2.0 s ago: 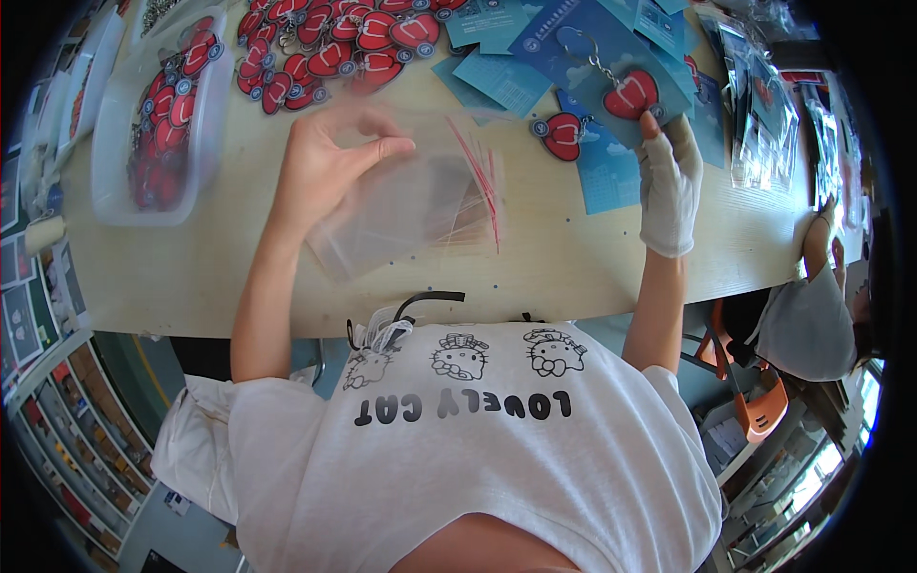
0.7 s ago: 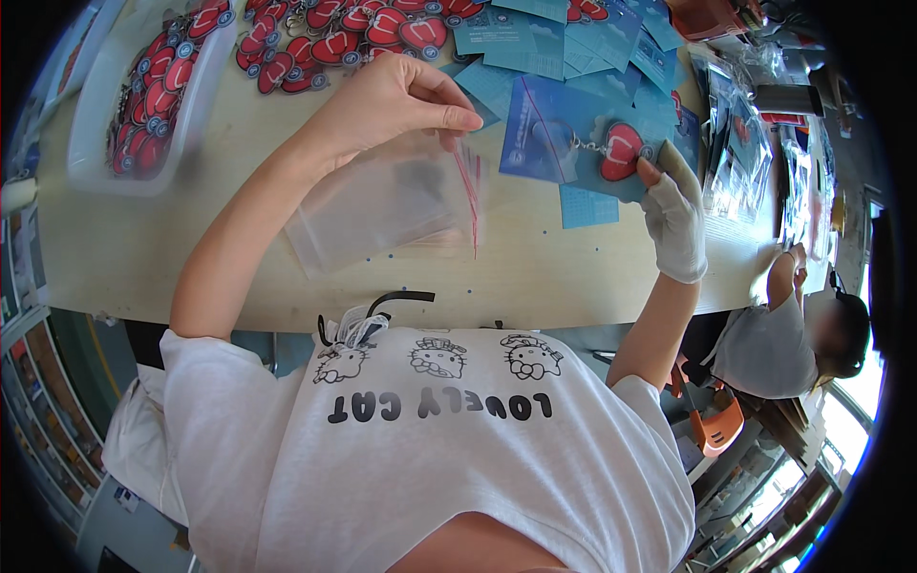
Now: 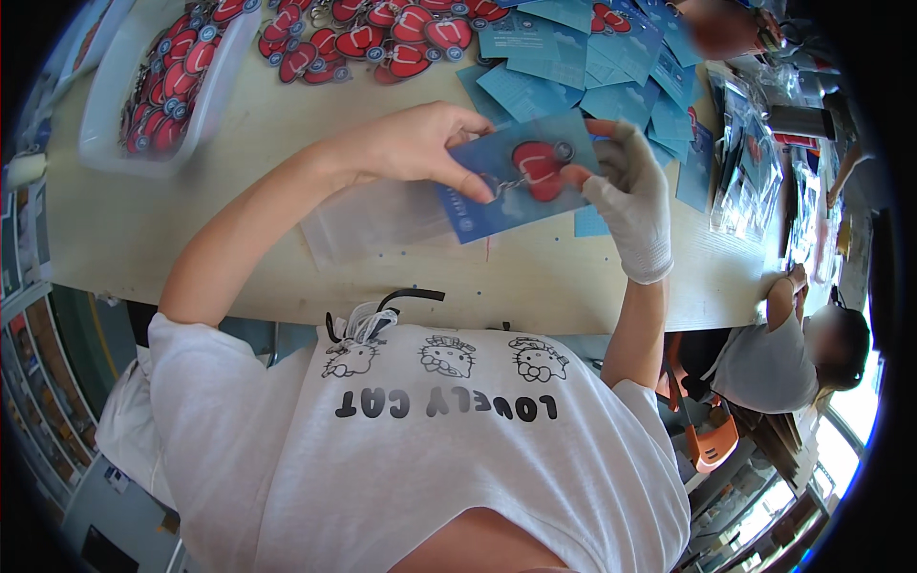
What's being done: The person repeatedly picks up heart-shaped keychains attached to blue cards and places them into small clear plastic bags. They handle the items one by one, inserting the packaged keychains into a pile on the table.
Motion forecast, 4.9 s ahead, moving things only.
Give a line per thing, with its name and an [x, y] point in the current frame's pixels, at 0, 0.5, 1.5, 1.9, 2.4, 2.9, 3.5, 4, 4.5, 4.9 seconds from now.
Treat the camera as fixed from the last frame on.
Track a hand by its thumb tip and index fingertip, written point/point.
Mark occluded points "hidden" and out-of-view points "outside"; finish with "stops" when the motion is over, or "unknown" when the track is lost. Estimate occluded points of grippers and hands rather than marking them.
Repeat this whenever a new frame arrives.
blue card with red heart keychain: [519, 175] [494, 223] [743, 142] stops
blue card with red heart keychain: [590, 222] [590, 222] [594, 182] [584, 195] [613, 125] [571, 90] [558, 83] [583, 103] [555, 115] [546, 147]
small clear zip bag: [494, 183] [496, 220] [744, 149] stops
small clear zip bag: hidden hidden hidden hidden hidden hidden hidden [417, 176] [424, 154] [455, 160]
left hand: [491, 202]/[506, 151] [537, 216]/[549, 174] [550, 163]/[580, 140] [547, 178]/[567, 158] [599, 102]/[563, 119] [557, 49]/[547, 84] [525, 62]/[544, 76] [414, 177]/[403, 133] [432, 145]/[417, 138] [461, 153]/[453, 146]
right hand: [591, 174]/[583, 129] [583, 195]/[576, 167] [592, 200]/[629, 179] [597, 209]/[611, 193] [609, 158]/[639, 136] [558, 159]/[611, 124] [582, 134]/[568, 109] [607, 156]/[606, 145] [601, 149]/[595, 133] [608, 164]/[601, 143]

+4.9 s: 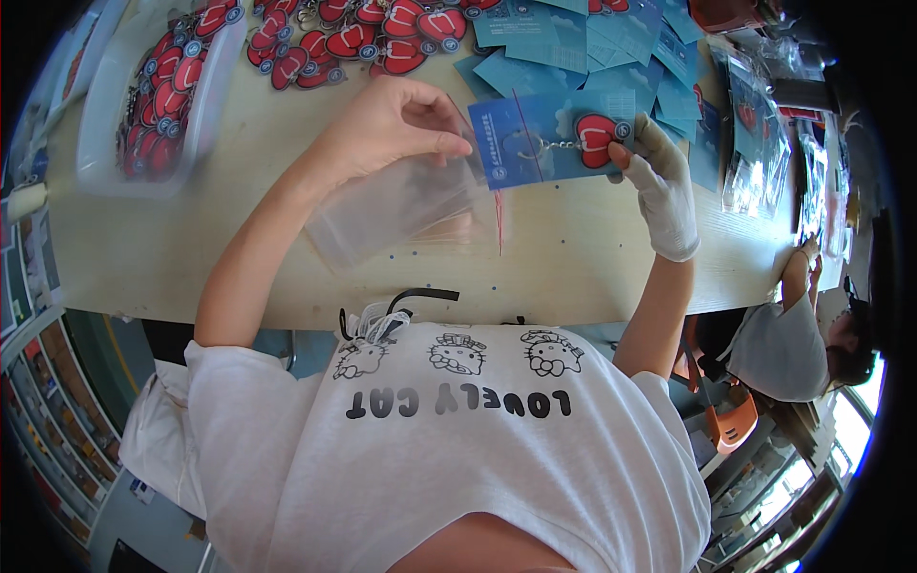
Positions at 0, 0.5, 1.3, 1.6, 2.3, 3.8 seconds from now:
blue card with red heart keychain: [552, 138] [502, 150] [752, 117] stops
small clear zip bag: [458, 158] [503, 150] [754, 124] [746, 121] stops
left hand: [464, 148]/[455, 141] [500, 158]/[501, 142] outside outside outside [641, 3]/outside
right hand: [616, 149]/[607, 128] [584, 147]/[576, 115] [769, 183]/[766, 172] [749, 163]/[745, 163] outside [639, 23]/[630, 2]

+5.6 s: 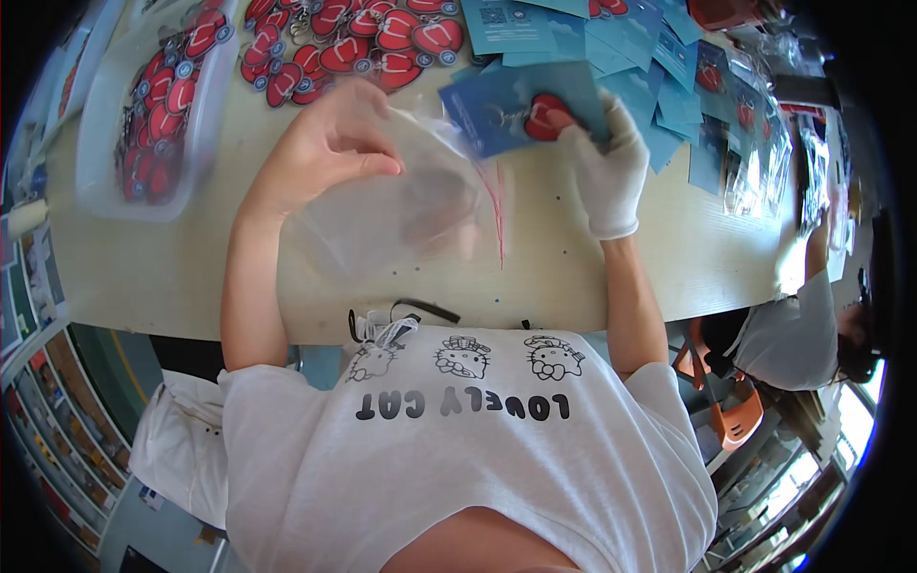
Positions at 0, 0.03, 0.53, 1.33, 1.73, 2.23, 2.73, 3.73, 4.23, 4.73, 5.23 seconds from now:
blue card with red heart keychain: [712, 72] [712, 72] [712, 72] [712, 72] [712, 72] [712, 72] [712, 72] [712, 72] [712, 72] [731, 84] [716, 90]
blue card with red heart keychain: [523, 109] [523, 114] [557, 88] [593, 80] [562, 107] [520, 148] [506, 182] [530, 170] [752, 115] [775, 138] [775, 138]
blue card with red heart keychain: [706, 158] [706, 158] [706, 158] [706, 158] [706, 158] [706, 158] [706, 158] [706, 158] [706, 158] [722, 160] [654, 196]
small clear zip bag: [712, 77] [712, 77] [712, 77] [712, 77] [712, 77] [712, 77] [712, 77] [712, 77] [712, 77] [732, 90] [718, 96]
small clear zip bag: [398, 160] [406, 161] [437, 160] [444, 158] [448, 158] [471, 186] [504, 183] [548, 174] [756, 126] [777, 145] [777, 145]
left hand: [389, 168]/[389, 115] [381, 173]/[377, 120] [436, 170]/[436, 148] [447, 171]/[443, 146] [449, 170]/[441, 142] [478, 191]/[477, 163] [519, 190]/[519, 168] [614, 186]/[626, 141] [675, 135]/[687, 103] [688, 186]/[707, 148] [604, 233]/[613, 183]
right hand: [576, 116]/[587, 90] [565, 124]/[579, 97] [604, 103]/[606, 85] [643, 105]/[641, 86] [607, 112]/[607, 91] [561, 146]/[555, 99] [590, 170]/[572, 125] [631, 216]/[621, 183] [759, 164]/[780, 176] [738, 113]/[741, 93] [731, 121]/[743, 100]

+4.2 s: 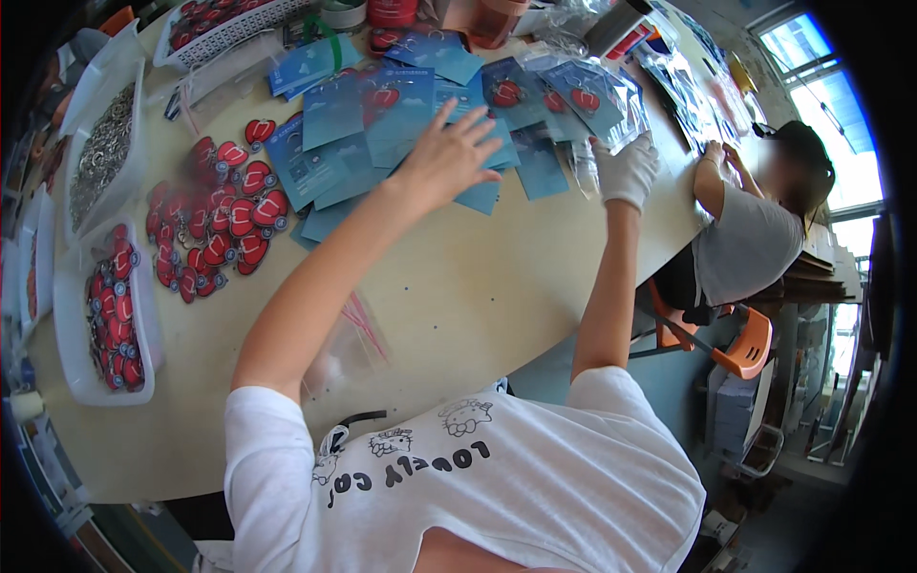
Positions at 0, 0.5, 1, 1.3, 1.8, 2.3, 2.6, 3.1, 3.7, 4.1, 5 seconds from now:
blue card with red heart keychain: [506, 89] [548, 86] [530, 103] stops
blue card with red heart keychain: [585, 97] [614, 101] [614, 101] [614, 101] [614, 101] [614, 101] [614, 101] hidden hidden hidden hidden
blue card with red heart keychain: [539, 162] [562, 162] [498, 239] [478, 277] [465, 278] [458, 274] [466, 282] [356, 220] [352, 180] [339, 211] [359, 233]
small clear zip bag: [509, 95] [551, 91] [533, 109] stops
small clear zip bag: [590, 105] [617, 106] [617, 106] [617, 106] [617, 106] [617, 106] [617, 106] hidden hidden hidden hidden
small clear zip bag: hidden hidden hidden hidden hidden hidden hidden hidden hidden [287, 343] [268, 315]
stack of clear zip bags: [332, 347] [332, 347] [332, 347] [332, 347] [332, 347] [332, 347] [332, 347] [332, 347] [310, 341] [306, 350] [298, 351]
left hand: [497, 174]/[496, 139] [542, 206]/[546, 161] [472, 294]/[462, 249] [451, 308]/[446, 277] [452, 301]/[450, 254] [452, 308]/[447, 246] [462, 303]/[448, 231] [371, 237]/[378, 216] [326, 349]/[280, 314] [299, 380]/[309, 322] [288, 307]/[277, 304]
right hand: [604, 138]/[631, 132] [566, 107]/[559, 86] [555, 121]/[553, 94] [505, 246]/[512, 203] [482, 287]/[485, 264] [505, 267]/[517, 240] [510, 268]/[504, 249] [413, 200]/[405, 178] [405, 211]/[407, 177] [407, 221]/[402, 195] [424, 222]/[424, 186]

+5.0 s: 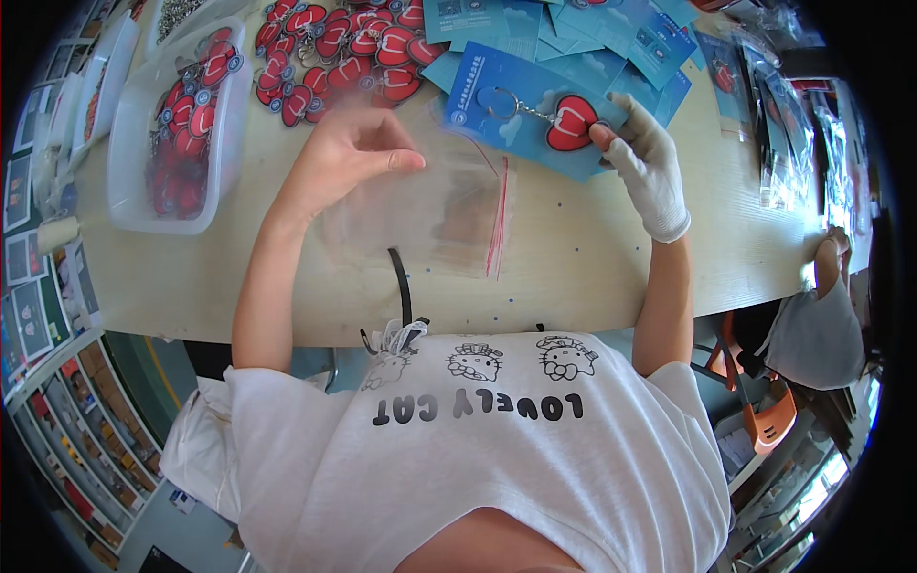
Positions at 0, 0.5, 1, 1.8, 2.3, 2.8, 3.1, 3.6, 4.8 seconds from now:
blue card with red heart keychain: [533, 112] [558, 155] [478, 164] [516, 168] [749, 82] [747, 91] stops
blue card with red heart keychain: outside outside outside outside outside [591, 97] [557, 101] [516, 38] [556, 56]
small clear zip bag: [408, 165] [443, 165] [476, 165] [523, 168] [749, 89] [748, 98] stops
left hand: [417, 164]/[404, 157] [468, 158]/[455, 145] [487, 167]/[480, 147] [566, 165]/[557, 126] outside [562, 97]/[565, 47] [527, 119]/[531, 78] [506, 99]/[478, 52] [461, 170]/[443, 112]
right hand: [606, 133]/[610, 95] [630, 153]/[613, 112] [567, 140]/[548, 120] [605, 180]/[589, 157] [734, 138]/[730, 132] [655, 19]/[579, 16] [611, 80]/[574, 35] [569, 121]/[594, 63] [596, 98]/[579, 86]

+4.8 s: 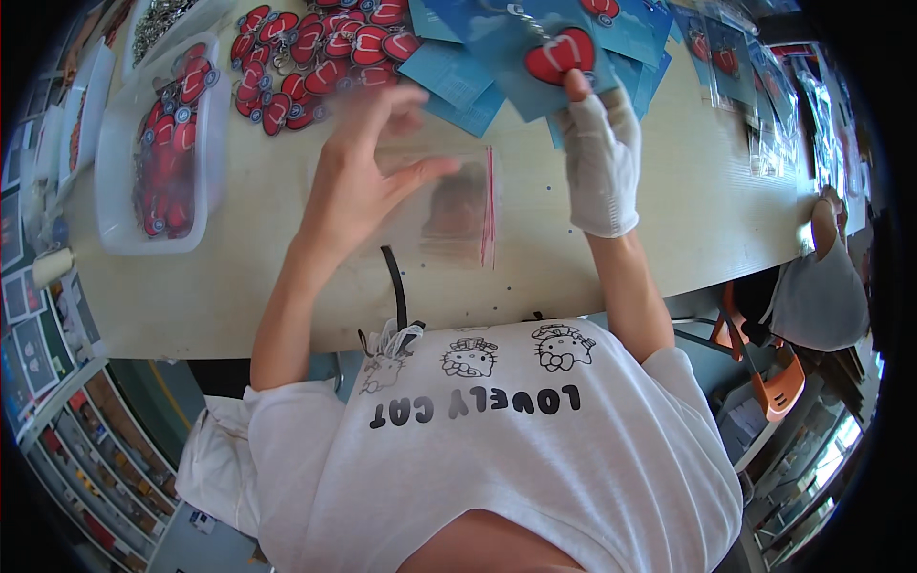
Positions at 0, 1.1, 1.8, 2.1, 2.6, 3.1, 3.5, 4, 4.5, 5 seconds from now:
blue card with red heart keychain: [533, 40] [566, 114] [549, 143] [499, 163] [480, 180] [474, 185] [745, 60] [735, 52] stops
blue card with red heart keychain: [613, 17] [613, 17] [613, 17] [613, 17] [613, 17] [613, 17] [613, 17] [615, 9] [570, 14] [532, 27]
small clear zip bag: hidden [401, 170] [427, 175] [433, 193] [483, 176] [489, 179] [747, 69] [733, 58] stops
left hand: [446, 161]/[424, 105] [386, 163]/[399, 125] [418, 170]/[417, 148] [451, 188]/[450, 171] [482, 187]/[482, 164] [529, 170]/[521, 137] [554, 38]/outside [562, 62]/[557, 41] [587, 47]/[571, 29] [421, 172]/[408, 136]
right hand: [577, 78]/[559, 68] [621, 151]/[613, 133] [606, 131]/[593, 113] [555, 140]/[532, 121] [569, 142]/[550, 117] [569, 166]/[557, 150] [746, 120]/[738, 120] [629, 32]/[647, 21] [624, 59]/[610, 34] [597, 80]/[586, 74]

